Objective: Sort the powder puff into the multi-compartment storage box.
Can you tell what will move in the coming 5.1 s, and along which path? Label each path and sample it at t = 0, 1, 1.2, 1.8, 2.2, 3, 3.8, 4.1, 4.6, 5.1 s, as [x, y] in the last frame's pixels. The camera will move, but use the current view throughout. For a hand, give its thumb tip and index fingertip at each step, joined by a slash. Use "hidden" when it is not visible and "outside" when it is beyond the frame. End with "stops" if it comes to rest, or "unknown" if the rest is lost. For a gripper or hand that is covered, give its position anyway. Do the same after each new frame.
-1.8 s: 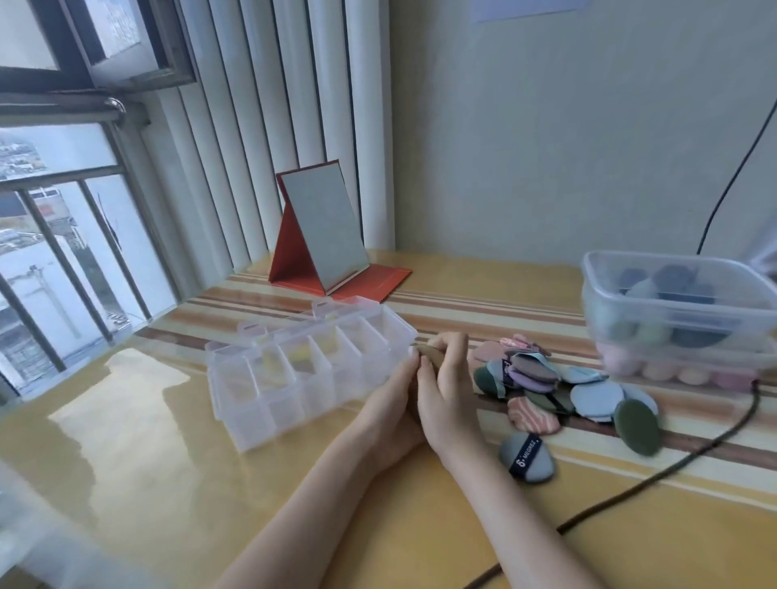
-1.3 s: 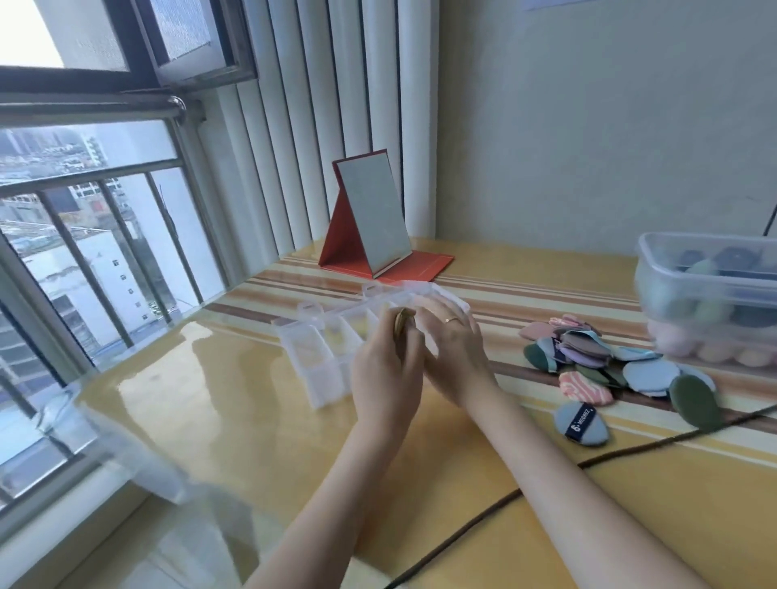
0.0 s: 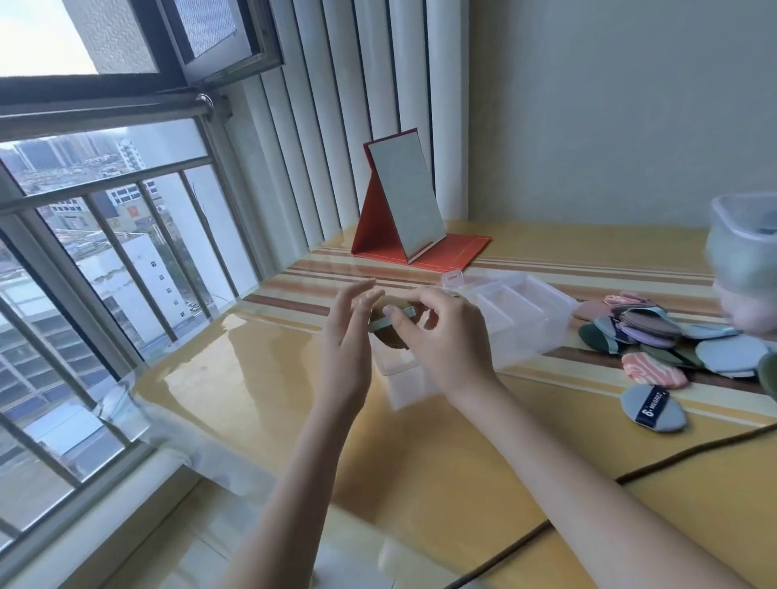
bunch of olive-brown puffs: [393, 324] [405, 357] stops
grey-blue puff with navy ribbon: [653, 407] [653, 407] [653, 407] [609, 362] [594, 353] [605, 359] [593, 361] [597, 369] [596, 372] [587, 352]
light blue puff with violet ribbon: [607, 334] hidden hidden hidden [617, 330] [625, 321] [609, 348] [611, 358] [610, 360] [604, 345]
lilac puff: [647, 335] [647, 335] [647, 335] [647, 335] [647, 335] [647, 335] [647, 335] [642, 340] [637, 318] [607, 323]
dark teal puff with light blue ribbon: [592, 338] hidden hidden hidden [613, 325] [619, 311] [615, 328] stops
left hand: [366, 297]/[381, 283] [552, 332]/[548, 331] [660, 374]/[644, 364] [626, 373]/[618, 346] [607, 334]/[597, 328] [627, 311]/[609, 347] [600, 336]/[609, 333] [598, 345]/[613, 342] [597, 342]/[620, 346] [597, 330]/[611, 327]
right hand: [386, 307]/[395, 294] [562, 282]/[545, 319] [664, 296]/[656, 313] [699, 326]/[673, 304] [606, 337]/[600, 319] [623, 296]/[615, 295] [641, 292]/[621, 312] [623, 345]/[611, 331] [645, 312]/[642, 312] [676, 294]/[638, 306]

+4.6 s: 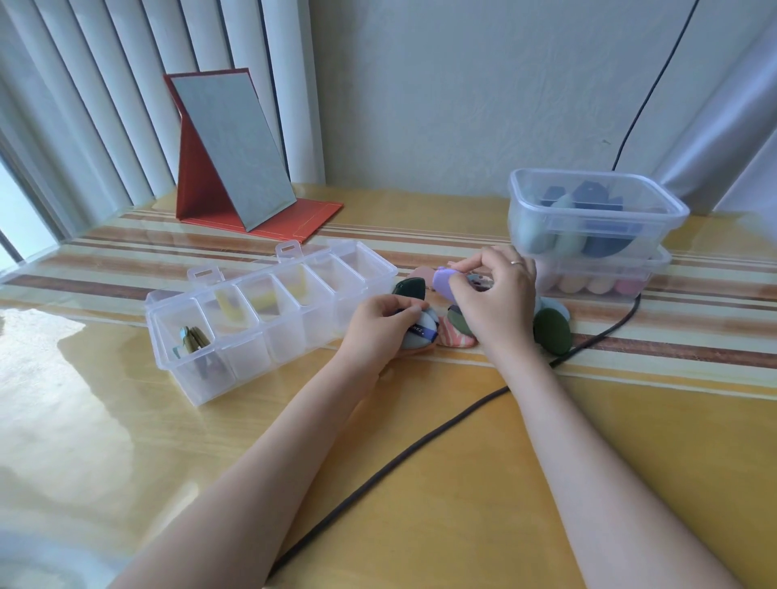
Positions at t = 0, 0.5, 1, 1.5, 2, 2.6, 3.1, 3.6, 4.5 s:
clear multi-compartment storage box: [272, 317] [272, 317] [272, 317] [285, 312] [287, 341] stops
grey-blue puff with navy ribbon: [415, 338] [406, 319] [391, 308] [281, 284] [240, 297] [182, 267] [212, 289] [237, 303] [233, 345]
light blue puff with violet ribbon: [425, 325] [420, 311] hidden hidden hidden hidden [186, 277] [207, 277] [233, 279]
lilac puff: [448, 283] [422, 289] [398, 273] [291, 247] [252, 262] [238, 319] [239, 336] [250, 350] [250, 350]
left hand: [417, 308]/[434, 311] [414, 297]/[427, 293] [386, 278]/[406, 267] [287, 232]/[293, 255] [251, 237]/[254, 264] [172, 267]/[176, 247] [210, 289]/[215, 252] [192, 292]/[217, 255] [211, 289]/[201, 239]
right hand: [456, 277]/[453, 277] [474, 260]/[444, 272] [404, 293]/[377, 276] [362, 301]/[375, 297] [253, 252]/[259, 238] [234, 308]/[244, 294] [224, 323]/[221, 336] [234, 291]/[251, 295] [212, 274]/[221, 268]

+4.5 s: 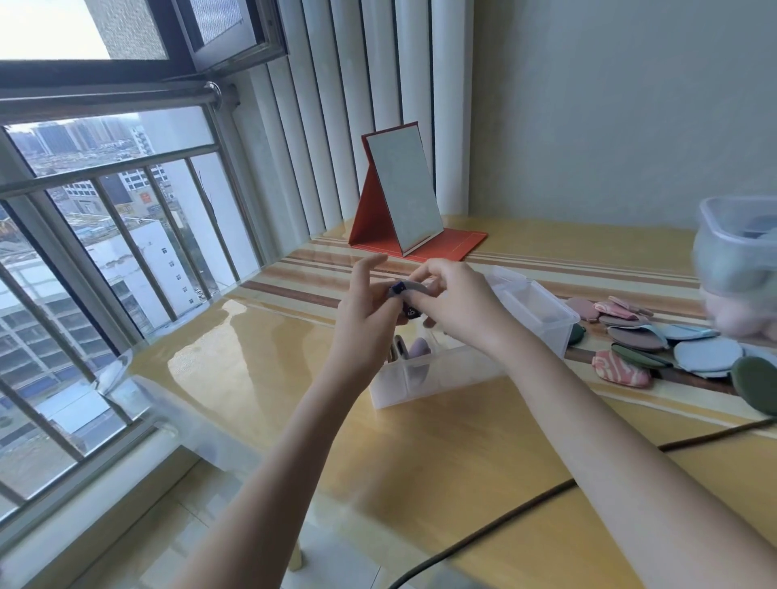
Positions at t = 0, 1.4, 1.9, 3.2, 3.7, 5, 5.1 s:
light blue puff with violet ribbon: [409, 295] [426, 309] [418, 345] [463, 345] stops
dark green oval puff: [756, 384] [756, 384] [756, 384] [756, 384] hidden [600, 317] [566, 301]
dark green oval puff: [640, 357] [640, 357] [640, 357] hidden [639, 334] [581, 300] [548, 287]
left hand: [397, 301]/[395, 261] [422, 333]/[419, 345] [392, 328]/[388, 324] [602, 352]/[602, 345] [616, 331]/[606, 322] [585, 307]/[585, 291] [554, 298]/[548, 275]
right hand: [400, 289]/[405, 285] [413, 303]/[424, 288] [409, 325]/[417, 347] [601, 299]/[583, 298] [691, 318]/[654, 310] [629, 306]/[632, 308] [634, 293]/[622, 288]

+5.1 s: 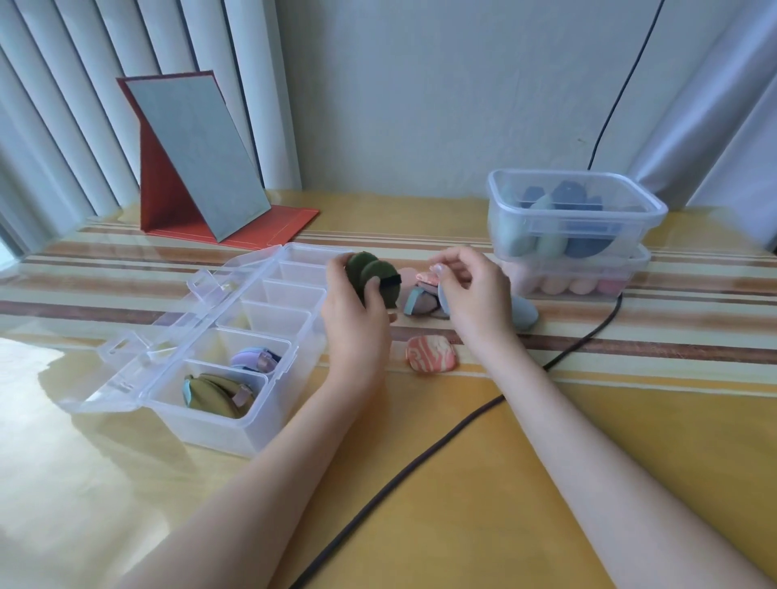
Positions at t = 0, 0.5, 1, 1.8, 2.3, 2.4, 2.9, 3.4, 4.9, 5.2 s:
clear multi-compartment storage box: [253, 345] [253, 345] [253, 345] [225, 337] [214, 343] [204, 348] [286, 374] stops
dark teal puff with light blue ribbon: hidden hidden [367, 263] [328, 276] [323, 288] [303, 277] [265, 299] [244, 362] [241, 377] [241, 377]
dark green oval puff: [382, 282] [369, 284] [378, 291] [341, 308] [330, 320] [306, 310] [252, 328] [197, 292] [256, 360] [260, 369]
dark green oval puff: [362, 268] [346, 271] [350, 284] [298, 298] [325, 333] [301, 324] [234, 303] [167, 281] [169, 283] [172, 287]
left hand: [372, 280]/[364, 255] [347, 285]/[334, 254] [350, 262]/[364, 270] [317, 290]/[312, 274] [313, 310]/[321, 293] [287, 299]/[292, 278] [250, 297]/[251, 281] [182, 301]/[185, 252] [147, 281]/[159, 262] [151, 282]/[164, 264]
right hand: [443, 265]/[433, 262] [384, 285]/[380, 273] [380, 277]/[387, 265] [350, 295]/[304, 274] [344, 292]/[324, 286] [318, 332]/[319, 321] [269, 264]/[277, 262] [244, 342]/[258, 339] [240, 313]/[235, 318] [233, 342]/[236, 350]

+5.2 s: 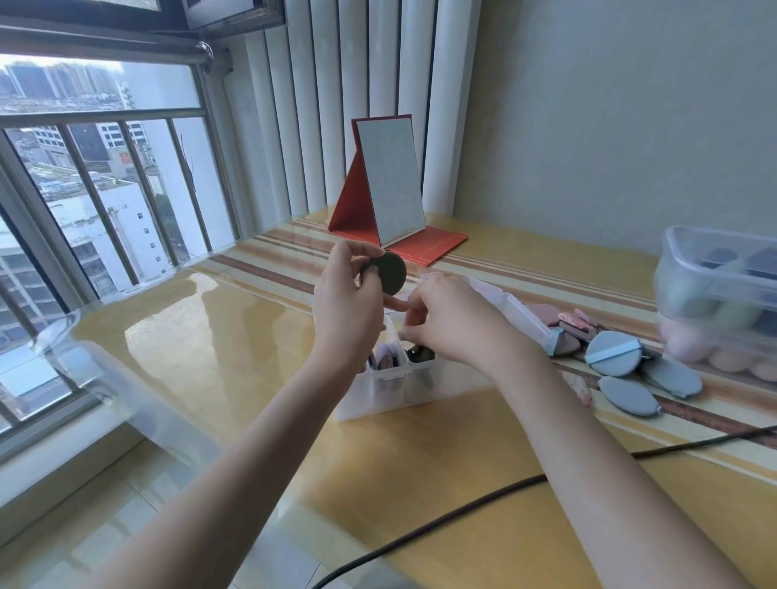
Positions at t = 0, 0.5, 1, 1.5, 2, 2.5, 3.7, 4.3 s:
dark green oval puff: [387, 272] [412, 298] [420, 339] [412, 332] [421, 336] [416, 342] stops
left hand: [364, 267]/[380, 255] [386, 273]/[381, 261] [378, 280]/[381, 270] [381, 284]/[384, 272] [382, 283]/[388, 277] [381, 291]/[391, 283] [382, 306]/[403, 300] [385, 307]/[403, 303]
right hand: [401, 326]/[404, 332] [414, 283]/[422, 278] [411, 313]/[405, 312] [408, 350]/[391, 311] [415, 304]/[398, 309] [399, 342]/[387, 329] [402, 312]/[403, 338] [402, 314]/[415, 339]

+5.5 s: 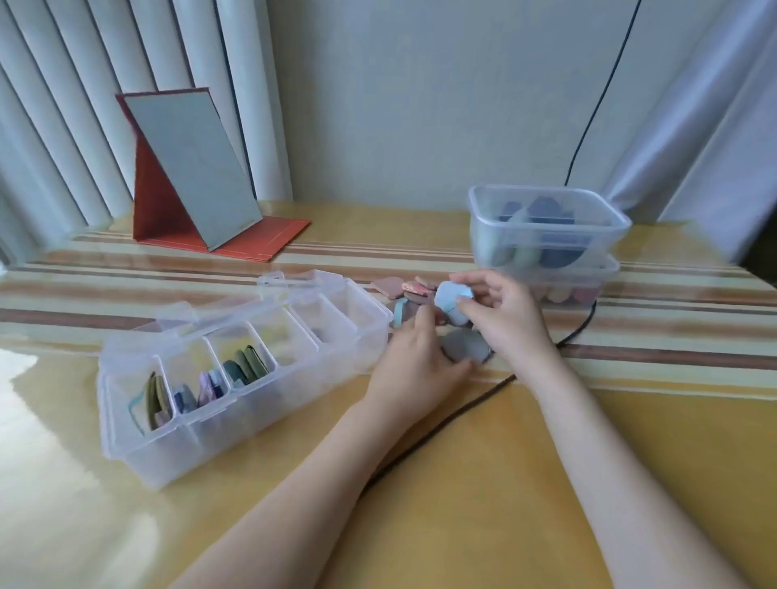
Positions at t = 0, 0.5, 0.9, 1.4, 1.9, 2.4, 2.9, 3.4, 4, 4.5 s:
clear multi-compartment storage box: [249, 368] [249, 368] [249, 368] [249, 368] [249, 368] [249, 368] [249, 368] [249, 368] [249, 368] [232, 404]
round light blue puff with ribbon: [454, 300] [497, 279] [455, 306] [447, 322] [451, 308] [451, 302] [446, 314] [440, 322] [443, 297] [228, 290]
grey-blue oval puff: [465, 346] [467, 307] [456, 308] [441, 310] [426, 312] [425, 314] hidden hidden hidden hidden
round grey-blue puff: [492, 323] [492, 323] [482, 319] [472, 315] [461, 270] [471, 257] [441, 271] [440, 293] [412, 284] [214, 266]
left hand: [470, 357]/[444, 321] [452, 312]/[447, 304] [450, 305]/[449, 313] [433, 318]/[456, 318] [450, 305]/[450, 312] [442, 302]/[433, 321] [423, 295]/[449, 295] [426, 308]/[444, 289] [425, 279]/[449, 276] [239, 257]/[249, 246]
right hand: [463, 301]/[453, 279] [517, 286]/[526, 268] [479, 294]/[468, 294] [473, 317]/[455, 302] [465, 280]/[449, 282] [474, 267]/[464, 267] [447, 279]/[438, 278] [448, 281]/[457, 275] [475, 252]/[474, 264] [286, 348]/[311, 376]

